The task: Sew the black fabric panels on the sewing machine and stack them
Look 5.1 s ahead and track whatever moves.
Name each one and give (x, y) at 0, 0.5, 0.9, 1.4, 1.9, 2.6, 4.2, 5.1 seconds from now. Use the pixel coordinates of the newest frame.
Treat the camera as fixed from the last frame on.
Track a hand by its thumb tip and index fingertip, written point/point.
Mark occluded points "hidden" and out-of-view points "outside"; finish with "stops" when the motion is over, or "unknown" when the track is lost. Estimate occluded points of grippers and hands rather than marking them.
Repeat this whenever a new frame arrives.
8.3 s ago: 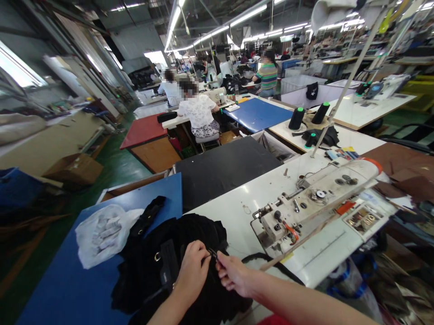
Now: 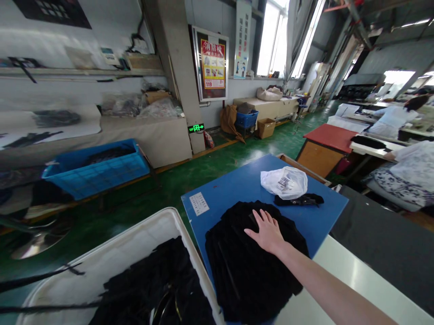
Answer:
right hand: (246, 228)/(255, 210) (265, 244)/(266, 221) outside outside outside outside outside outside

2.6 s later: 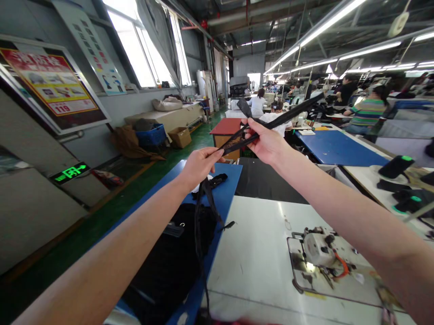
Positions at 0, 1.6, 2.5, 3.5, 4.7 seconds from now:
long black fabric strip: (234, 147) (231, 178) (235, 185) (241, 198) (247, 199)
left hand: (225, 152)/(224, 163) (238, 161)/(235, 169) (246, 176)/(245, 185) (250, 180)/(249, 184) (240, 186)/(242, 192)
right hand: (246, 119)/(245, 122) (233, 168)/(230, 165) (249, 155)/(246, 164) (242, 199)/(245, 203) (242, 182)/(245, 182)

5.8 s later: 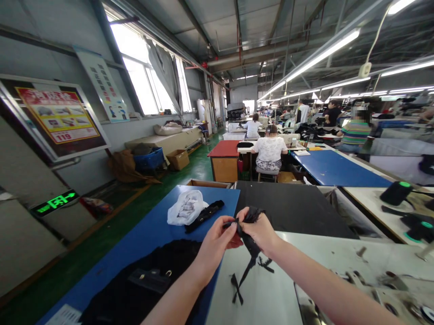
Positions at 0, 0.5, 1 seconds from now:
long black fabric strip: (250, 242) (248, 242) (244, 229)
left hand: (236, 222)/(236, 224) (238, 229)/(232, 242) (224, 252)/(213, 272)
right hand: (235, 226)/(242, 222) (237, 229)/(237, 225) (240, 200)/(243, 209)

